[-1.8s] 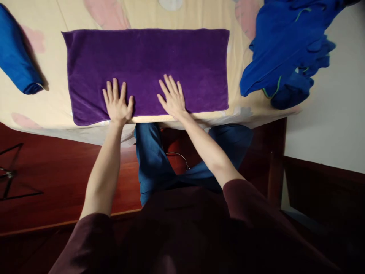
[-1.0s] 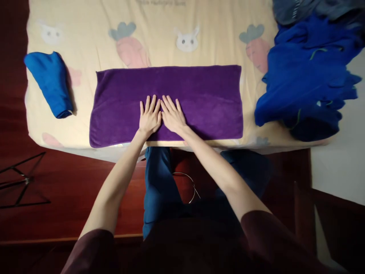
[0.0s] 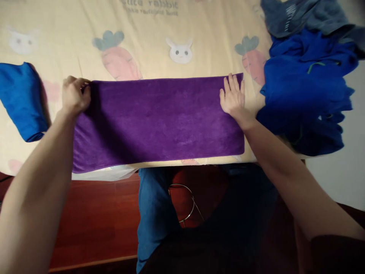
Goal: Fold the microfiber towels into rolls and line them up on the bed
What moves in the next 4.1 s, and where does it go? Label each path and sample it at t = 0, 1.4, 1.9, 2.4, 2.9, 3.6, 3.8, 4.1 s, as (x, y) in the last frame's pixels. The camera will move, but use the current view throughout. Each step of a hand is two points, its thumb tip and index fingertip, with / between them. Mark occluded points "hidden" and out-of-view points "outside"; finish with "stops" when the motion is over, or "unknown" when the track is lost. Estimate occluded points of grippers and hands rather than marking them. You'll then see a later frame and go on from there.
left hand: (93, 87)/(90, 83) (107, 122)/(90, 109) (154, 199)/(145, 184) (160, 204)/(151, 188) (176, 199)/(174, 188) (167, 164)/(168, 163) (167, 161)/(167, 160) (164, 161)/(167, 158)
right hand: (222, 90)/(224, 78) (222, 119)/(227, 99) (245, 167)/(241, 156) (248, 184)/(240, 176) (231, 193)/(223, 186) (161, 85)/(157, 75) (157, 83)/(158, 78) (155, 83)/(158, 82)

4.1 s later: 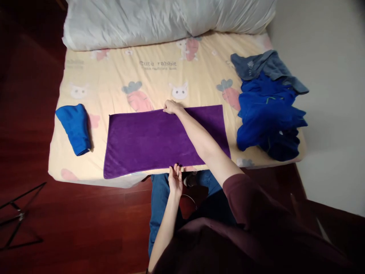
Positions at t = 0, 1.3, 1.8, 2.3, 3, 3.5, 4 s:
purple microfiber towel: (167, 139) (160, 154) (215, 222) (181, 134) (175, 143) (174, 150) (174, 143)
left hand: (171, 167)/(174, 165) outside unknown
right hand: (164, 112)/(166, 111) outside/(309, 39) outside (303, 70)/(294, 60) (206, 163)/(213, 163) (211, 168)/(216, 168) (177, 137)/(174, 127)

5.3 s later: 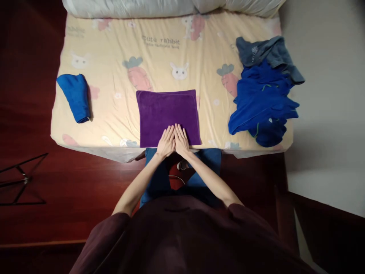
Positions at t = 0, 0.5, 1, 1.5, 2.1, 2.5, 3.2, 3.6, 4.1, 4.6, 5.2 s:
purple microfiber towel: (168, 118) (168, 118) (168, 118) (169, 122) (169, 122) (169, 122) (169, 121) (170, 128) (169, 127) stops
left hand: (175, 140)/(175, 129) (144, 149)/(149, 141) (142, 145)/(148, 139) (140, 147)/(146, 142) (139, 139)/(141, 139) (139, 138)/(136, 136) (146, 142)/(150, 133) (143, 153)/(149, 143) (140, 138)/(141, 140) (141, 138)/(141, 141) (146, 144)/(153, 134)
right hand: (175, 137)/(174, 126) (197, 147)/(194, 141) (198, 142)/(192, 137) (202, 144)/(195, 138) (199, 136)/(200, 139) (198, 134)/(199, 138) (197, 140)/(190, 134) (202, 145)/(192, 140) (200, 136)/(200, 139) (198, 135)/(199, 138) (198, 140)/(190, 133)

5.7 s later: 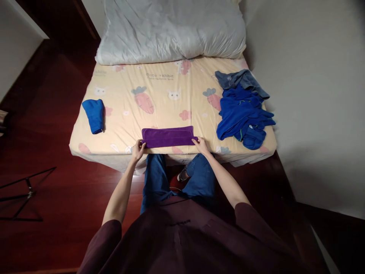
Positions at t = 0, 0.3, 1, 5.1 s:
purple microfiber towel: (168, 137) (168, 139) (168, 139) (114, 109)
left hand: (145, 143)/(145, 141) (146, 143)/(144, 142) (149, 149)/(154, 143) (128, 109)/(132, 104)
right hand: (192, 139)/(193, 142) (191, 140)/(194, 144) (193, 147)/(185, 142) (182, 177)/(184, 168)

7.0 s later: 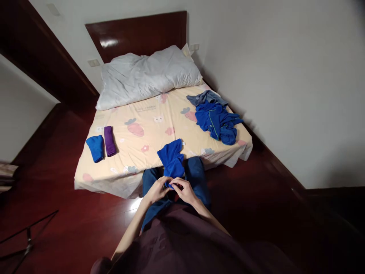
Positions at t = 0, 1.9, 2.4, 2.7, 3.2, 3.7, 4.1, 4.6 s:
blue microfiber towel with white tag: (172, 160) (109, 216) (142, 186) (153, 150) (158, 157) (156, 132) (154, 133) (160, 145)
right hand: (173, 184)/(169, 185) (185, 202)/(182, 201) (207, 151)/(206, 152) (217, 127)/(217, 125) (227, 132)/(228, 129) (208, 109)/(211, 108) (204, 130)/(204, 130) (205, 147)/(204, 149)

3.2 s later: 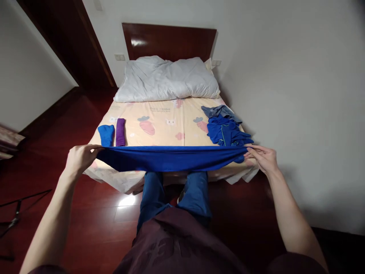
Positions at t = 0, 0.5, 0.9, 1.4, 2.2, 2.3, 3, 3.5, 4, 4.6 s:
blue microfiber towel with white tag: (171, 158) (171, 134) (167, 134) (169, 147) stops
left hand: (99, 149)/(101, 148) (114, 119)/(118, 119) (124, 144)/(128, 142) (131, 161)/(131, 162) (164, 153)/(164, 147) (166, 155)/(165, 148) (140, 157)/(134, 152) (182, 151)/(182, 146) (141, 140)/(138, 136) (147, 151)/(146, 145)
right hand: (246, 149)/(246, 147) (228, 123)/(230, 122) (217, 142)/(217, 142) (213, 159)/(212, 160) (168, 152)/(169, 146) (166, 154)/(168, 148) (205, 154)/(210, 150) (206, 155)/(209, 150) (206, 156)/(209, 150) (197, 151)/(199, 146)

